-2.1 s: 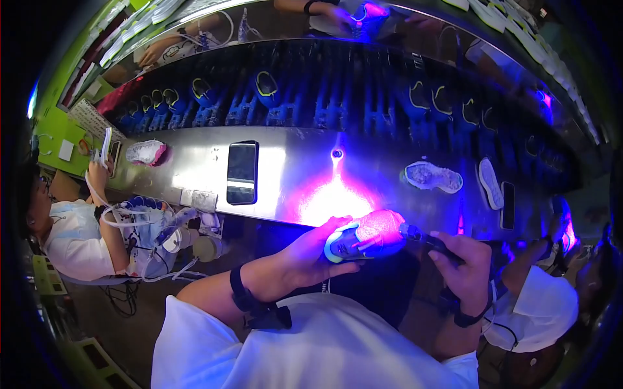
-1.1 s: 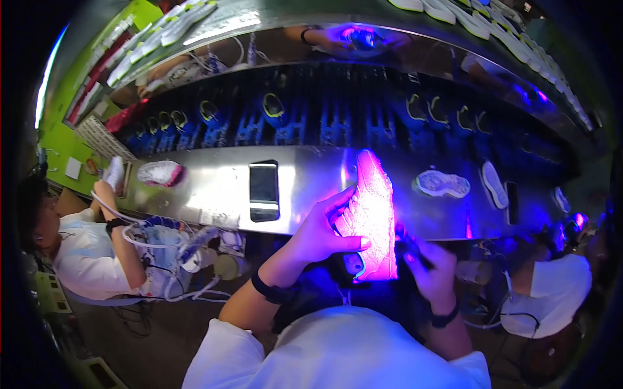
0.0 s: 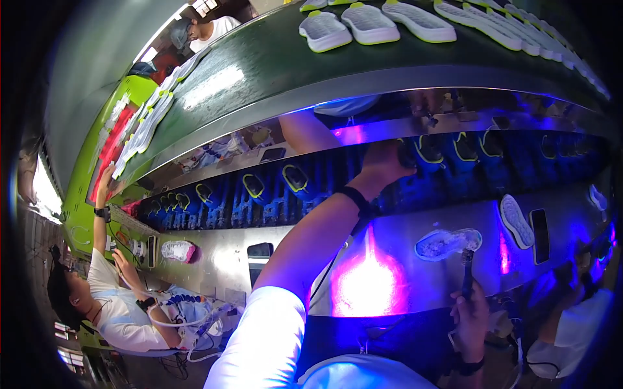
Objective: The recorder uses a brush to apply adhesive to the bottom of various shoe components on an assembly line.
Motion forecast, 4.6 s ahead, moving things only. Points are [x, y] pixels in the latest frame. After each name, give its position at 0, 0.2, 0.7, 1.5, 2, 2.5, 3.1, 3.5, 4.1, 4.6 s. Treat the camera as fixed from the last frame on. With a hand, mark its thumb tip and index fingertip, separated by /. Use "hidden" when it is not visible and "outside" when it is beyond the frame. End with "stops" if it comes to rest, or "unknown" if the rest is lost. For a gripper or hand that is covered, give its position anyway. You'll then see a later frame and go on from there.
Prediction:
black-handled adhesive brush: [467, 272] [471, 271] [470, 284] [473, 293] [454, 307] [458, 316] [374, 312] [379, 335] [384, 339] [398, 355]
blue shoe upper with lime collar: [404, 158] [398, 158] [363, 157] [328, 173] stops
blue shoe upper with lime collar: [429, 154] [429, 154] [429, 154] [410, 166] [406, 190] [356, 251] [334, 328] [334, 326] [333, 326] [348, 325]
left hand: [415, 175]/[400, 138] [406, 175]/[394, 133] [383, 174]/[363, 137] [417, 180]/[409, 164] [399, 207]/[390, 165] [360, 251]/[346, 223] [348, 356]/[333, 335] [336, 350]/[336, 335] [335, 348]/[339, 330] [359, 348]/[355, 324]
right hand: [461, 300]/[470, 278] [465, 298]/[473, 275] [464, 310]/[472, 286] [466, 314]/[470, 302] [447, 329]/[454, 311] [450, 333]/[457, 317] [378, 323]/[381, 310] [376, 345]/[380, 331] [382, 349]/[384, 335] [392, 363]/[393, 349]

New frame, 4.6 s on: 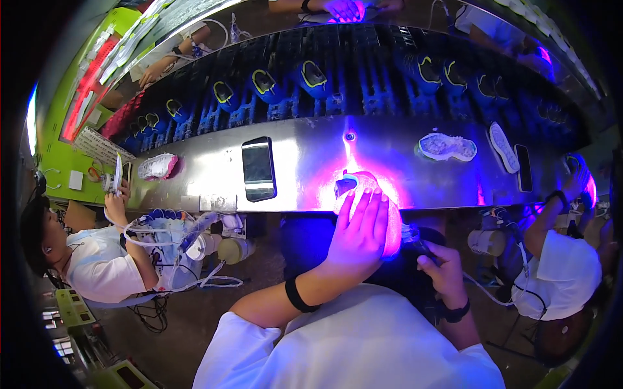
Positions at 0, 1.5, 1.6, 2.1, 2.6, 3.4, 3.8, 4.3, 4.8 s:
black-handled adhesive brush: [422, 248] [426, 201] [427, 203] [428, 211] [434, 228] [446, 233] [448, 194] [444, 186] [436, 213]
blue shoe upper with lime collar: [370, 209] [374, 217] [376, 219] [385, 211] [376, 205] [380, 228] [387, 205] [401, 215] [368, 189]
left hand: [383, 239]/[384, 199] [368, 253]/[368, 194] [369, 256]/[370, 196] [389, 228]/[376, 196] [381, 214]/[379, 194] [355, 210]/[374, 220] [371, 197]/[408, 226] [390, 224]/[401, 196] [371, 214]/[364, 161]
right hand: [418, 259]/[415, 243] [428, 217]/[429, 194] [429, 222]/[429, 199] [430, 228]/[430, 210] [435, 239]/[432, 221] [453, 248]/[452, 226] [449, 207]/[448, 186] [443, 202]/[446, 184] [436, 228]/[437, 205]

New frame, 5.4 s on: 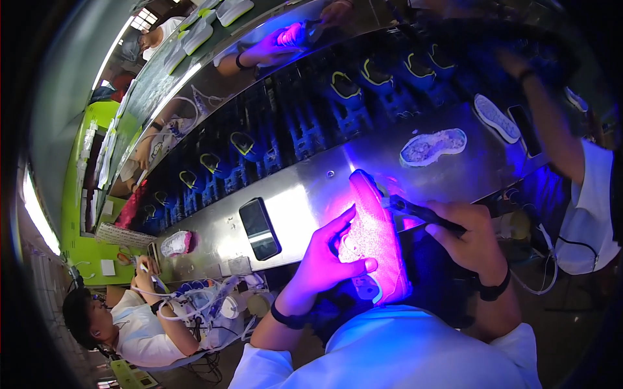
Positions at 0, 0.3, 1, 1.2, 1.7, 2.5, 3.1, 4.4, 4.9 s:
black-handled adhesive brush: [424, 215] [428, 238] [467, 183] [462, 177] [471, 174] [477, 201] [418, 243] [398, 269] [426, 275]
blue shoe upper with lime collar: [375, 238] [370, 228] [290, 136] [305, 125] stops
blue shoe upper with lime collar: [347, 89] [347, 89] [347, 89] [335, 76] [345, 77] [386, 209] [307, 286] [328, 267] [352, 270]
left hand: [378, 267]/[364, 209] [365, 236]/[355, 199] [304, 91]/[286, 79] [359, 98]/[338, 75] [357, 104]/[333, 65] [379, 241]/[377, 194] [363, 282]/[327, 248] [356, 290]/[351, 267] [390, 284]/[375, 255]
right hand: [432, 233]/[427, 206] [437, 252]/[433, 229] [472, 206]/[470, 181] [469, 200]/[467, 175] [476, 196]/[475, 171] [478, 221]/[477, 196] [425, 257]/[423, 235] [399, 277]/[394, 260] [428, 285]/[422, 266]

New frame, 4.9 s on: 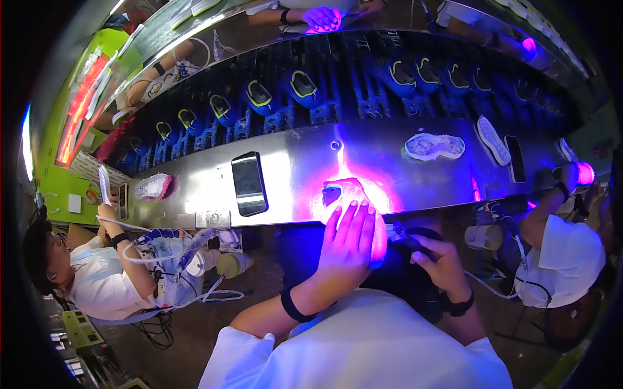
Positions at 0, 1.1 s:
black-handled adhesive brush: [413, 244] [445, 177]
blue shoe upper with lime collar: [356, 216] [389, 162]
left hand: [379, 246]/[373, 211] [415, 176]/[388, 133]
right hand: [415, 254]/[410, 235] [448, 191]/[446, 168]

